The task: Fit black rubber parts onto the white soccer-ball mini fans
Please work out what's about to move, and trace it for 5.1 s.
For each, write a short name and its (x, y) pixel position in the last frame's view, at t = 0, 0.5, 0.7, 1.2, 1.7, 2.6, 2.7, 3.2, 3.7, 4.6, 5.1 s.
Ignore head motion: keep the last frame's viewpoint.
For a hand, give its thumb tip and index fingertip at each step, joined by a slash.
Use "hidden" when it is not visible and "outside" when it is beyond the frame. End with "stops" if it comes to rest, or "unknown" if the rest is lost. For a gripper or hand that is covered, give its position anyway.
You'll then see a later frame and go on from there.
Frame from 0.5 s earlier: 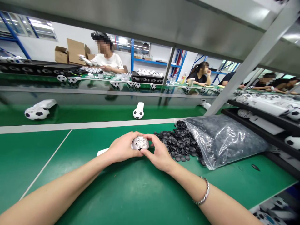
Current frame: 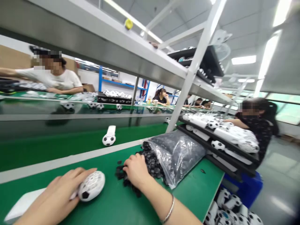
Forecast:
white soccer-ball mini fan: (90, 186) (95, 185) (93, 185) (94, 188) (94, 189) (97, 191) (93, 188) (91, 189) (91, 193) (93, 193) (92, 195)
black rubber patch: hidden hidden (118, 172) (100, 195) (96, 200) (98, 198) (93, 196) (81, 200) (79, 206) (83, 205) (84, 205)
black rubber patch: hidden hidden hidden hidden hidden hidden hidden (112, 176) (93, 207) (98, 200) (97, 202)
left hand: (76, 193)/(97, 171) (97, 194)/(100, 171) (99, 194)/(102, 171) (99, 202)/(104, 173) (99, 205)/(104, 173) (103, 204)/(105, 177) (99, 201)/(104, 174) (88, 204)/(104, 175) (93, 217)/(107, 179) (94, 212)/(107, 182) (96, 213)/(106, 180)
right hand: (125, 167)/(126, 167) (122, 168)/(123, 170) (118, 171)/(116, 173) (106, 194)/(99, 196) (100, 197)/(94, 200) (121, 164)/(119, 161) (120, 167)/(118, 167) (115, 176)/(111, 173) (97, 203)/(88, 211) (97, 196)/(103, 192) (108, 181)/(111, 176)

